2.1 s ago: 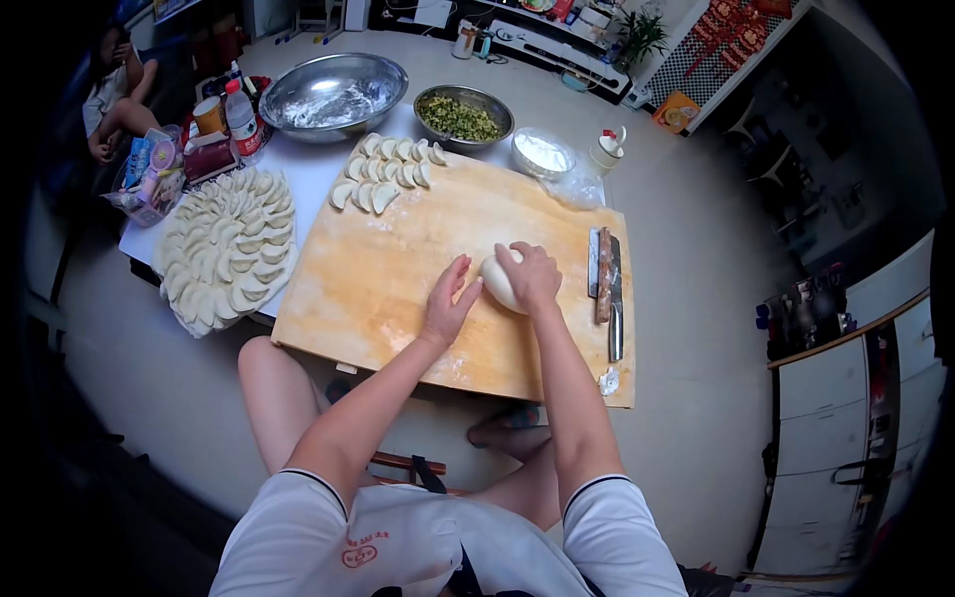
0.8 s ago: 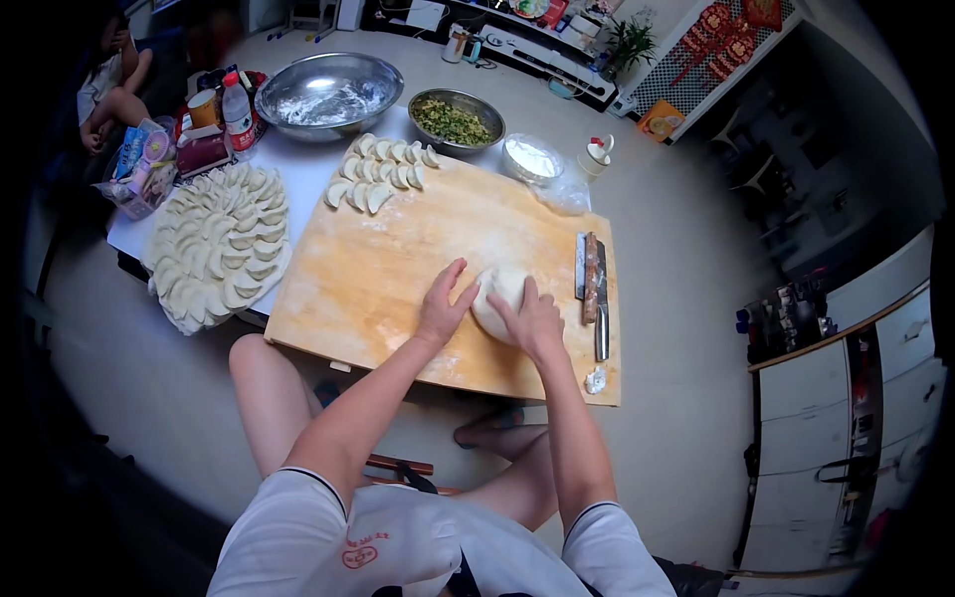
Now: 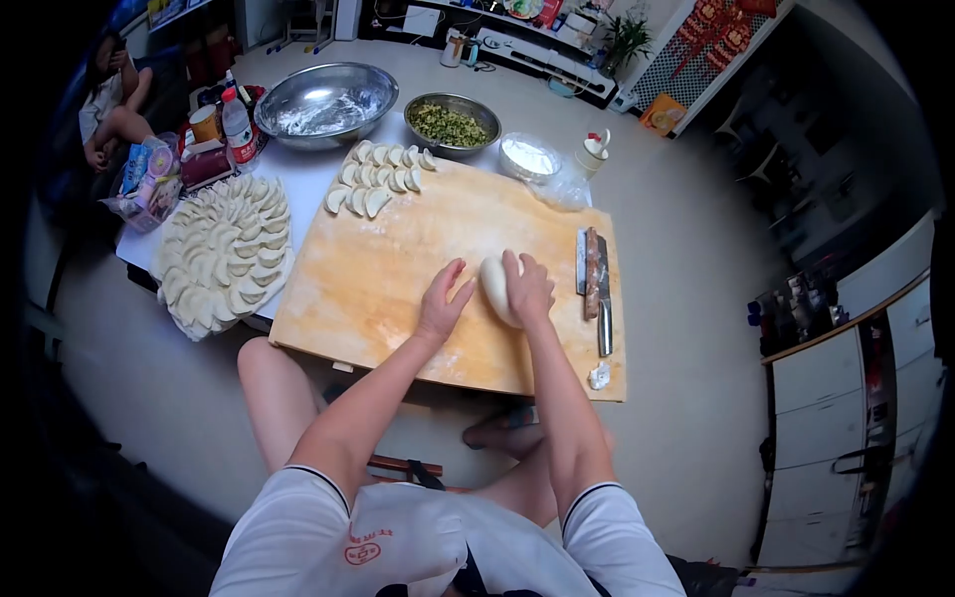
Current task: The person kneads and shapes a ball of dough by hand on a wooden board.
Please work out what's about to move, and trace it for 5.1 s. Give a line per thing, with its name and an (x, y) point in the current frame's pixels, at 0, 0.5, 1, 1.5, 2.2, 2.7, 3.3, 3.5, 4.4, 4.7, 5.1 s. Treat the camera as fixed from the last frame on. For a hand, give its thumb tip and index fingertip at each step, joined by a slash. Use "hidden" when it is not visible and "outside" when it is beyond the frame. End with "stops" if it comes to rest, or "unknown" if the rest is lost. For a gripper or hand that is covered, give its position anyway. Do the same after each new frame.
ball of white dough: (506, 290) (490, 310) (489, 291) (488, 306) (493, 301) (486, 277) (491, 291) (497, 273) (498, 278) (497, 293) (488, 307)
left hand: (472, 285)/(460, 260) (486, 305)/(482, 270) (483, 296)/(466, 260) (483, 298)/(475, 265) (468, 284)/(455, 259) stops
right hand: (503, 256)/(523, 257) (469, 324)/(486, 289) (487, 277)/(510, 262) (468, 305)/(481, 275) (474, 334)/(493, 296) (474, 249)/(496, 238) (472, 299)/(491, 266) (486, 247)/(505, 242) (489, 252)/(507, 246) (488, 288)/(521, 271) (466, 324)/(480, 285)

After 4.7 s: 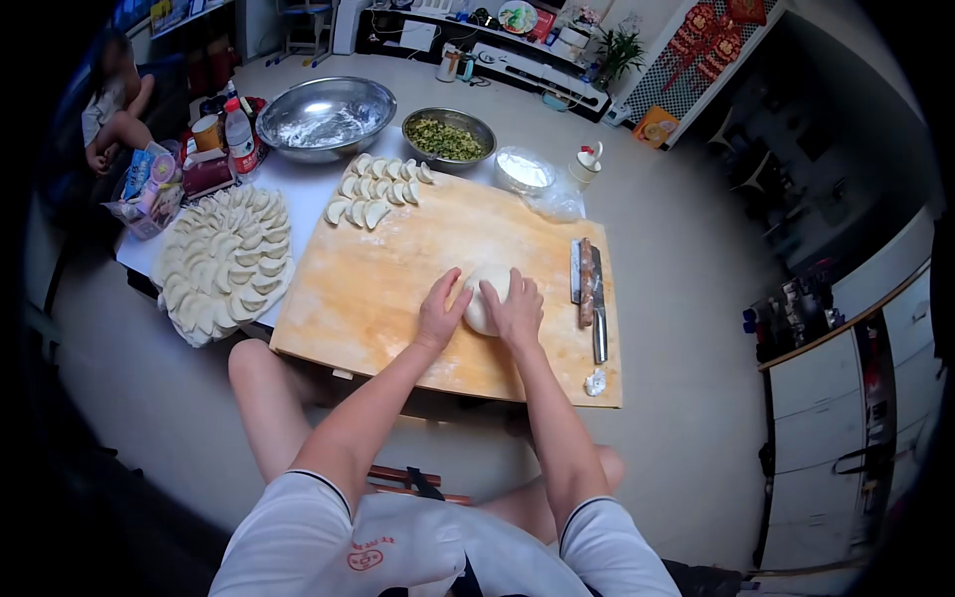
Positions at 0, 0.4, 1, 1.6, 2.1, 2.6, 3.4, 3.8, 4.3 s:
ball of white dough: (491, 300) (483, 313) (491, 321) (502, 301) (497, 334) (494, 297) (482, 288) (489, 314) (495, 289)
right hand: (482, 295)/(515, 280) (461, 331)/(475, 292) (481, 330)/(509, 304) (491, 274)/(514, 269) (492, 361)/(520, 326) (490, 269)/(509, 269) (470, 271)/(493, 257) (474, 331)/(509, 308) (481, 262)/(504, 258)

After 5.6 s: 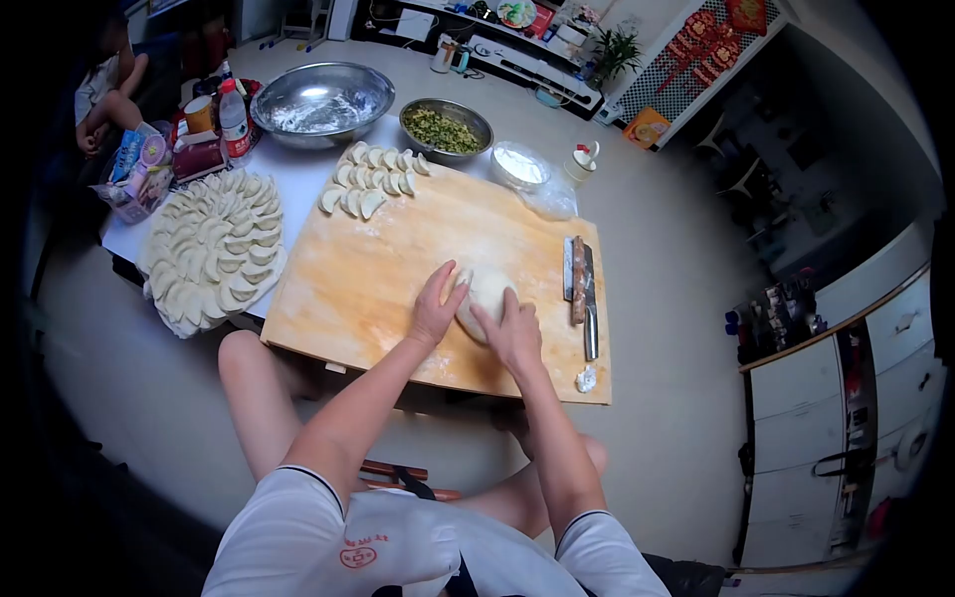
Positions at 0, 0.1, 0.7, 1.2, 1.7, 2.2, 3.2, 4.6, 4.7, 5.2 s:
ball of white dough: (485, 304) (485, 313) (486, 277) (490, 313) (488, 295) (479, 302) (488, 298) (477, 294) (480, 307) (480, 273)
right hand: (474, 313)/(507, 294) (472, 340)/(505, 312) (475, 259)/(505, 249) (471, 323)/(502, 289) (478, 280)/(512, 267) (451, 308)/(484, 272) (471, 289)/(493, 264) (471, 301)/(501, 281) (475, 331)/(502, 306) (476, 248)/(494, 241)

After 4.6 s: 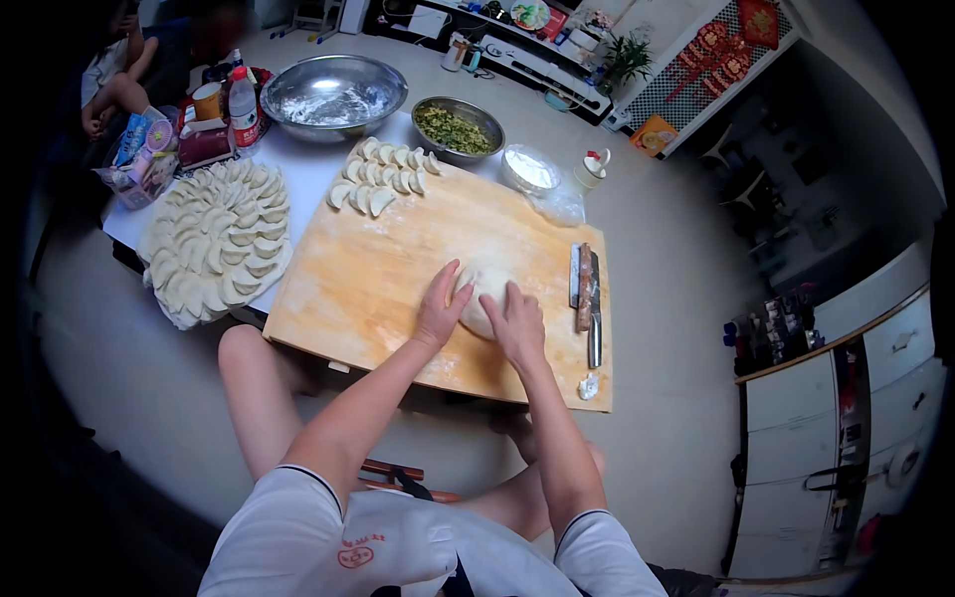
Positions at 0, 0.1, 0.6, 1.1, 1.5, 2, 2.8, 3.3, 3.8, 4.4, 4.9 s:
ball of white dough: (485, 298) (487, 312) (487, 277) (482, 314) (480, 285) (487, 315) (482, 305) (481, 282) (484, 311) (481, 288) (474, 298)
left hand: (468, 287)/(455, 263) (468, 288)/(456, 263) (468, 284)/(455, 261) (464, 286)/(453, 261) (467, 285)/(456, 262) (466, 285)/(453, 261) (463, 286)/(451, 261) (463, 284)/(455, 262) (461, 283)/(450, 261) (460, 279)/(452, 261) (447, 290)/(440, 262)
right hand: (479, 305)/(509, 286) (482, 335)/(510, 311) (485, 252)/(503, 245) (471, 343)/(500, 316) (476, 265)/(492, 254) (480, 341)/(510, 318) (474, 315)/(506, 293) (471, 261)/(490, 248) (477, 341)/(508, 308) (479, 265)/(504, 257) (453, 305)/(472, 273)

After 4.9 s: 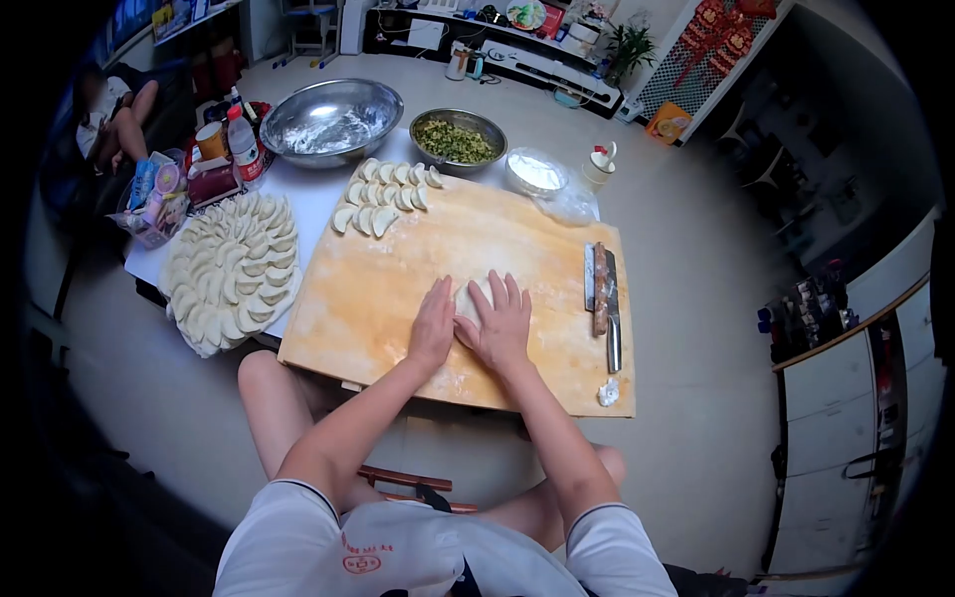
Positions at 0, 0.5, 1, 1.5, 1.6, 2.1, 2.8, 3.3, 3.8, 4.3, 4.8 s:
ball of white dough: (479, 310) (485, 297) (492, 315) (500, 304) (499, 316) (496, 298) (498, 331) (494, 301) (478, 330) (480, 311) (483, 316)
right hand: (459, 319)/(475, 285) (487, 281)/(509, 265) (474, 317)/(495, 282) (492, 287)/(524, 272) (491, 320)/(526, 300) (476, 280)/(497, 267) (484, 343)/(516, 306) (490, 270)/(514, 267) (464, 335)/(489, 300) (481, 301)/(510, 286) (460, 315)/(471, 285)

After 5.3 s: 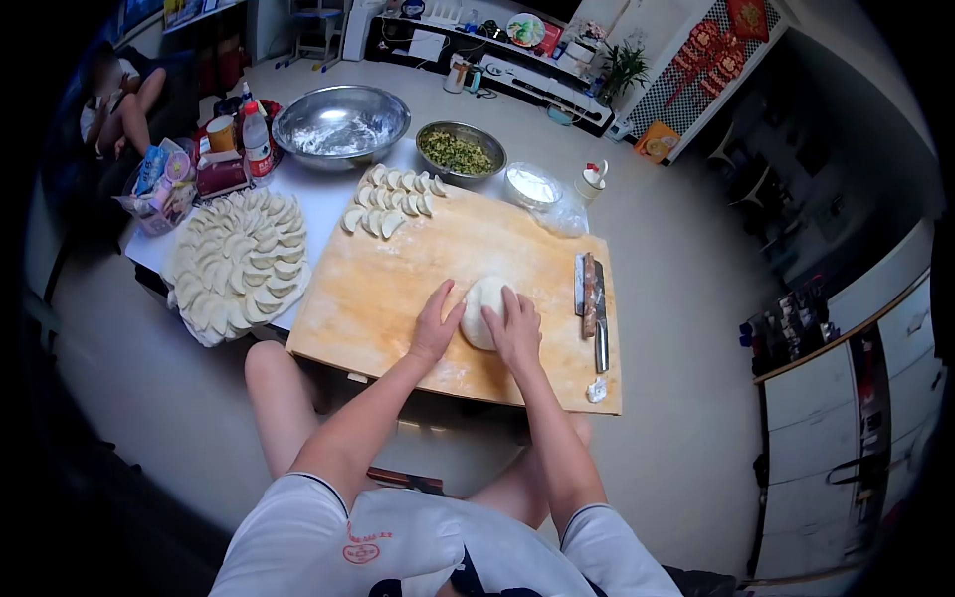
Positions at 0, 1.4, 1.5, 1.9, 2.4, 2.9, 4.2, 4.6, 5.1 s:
right hand: (485, 310)/(504, 291) (475, 295)/(485, 280) (486, 277)/(496, 273) (495, 333)/(508, 327) (469, 289)/(478, 281) (485, 364)/(505, 345) (467, 314)/(482, 290) (487, 286)/(507, 277) (465, 329)/(481, 299)

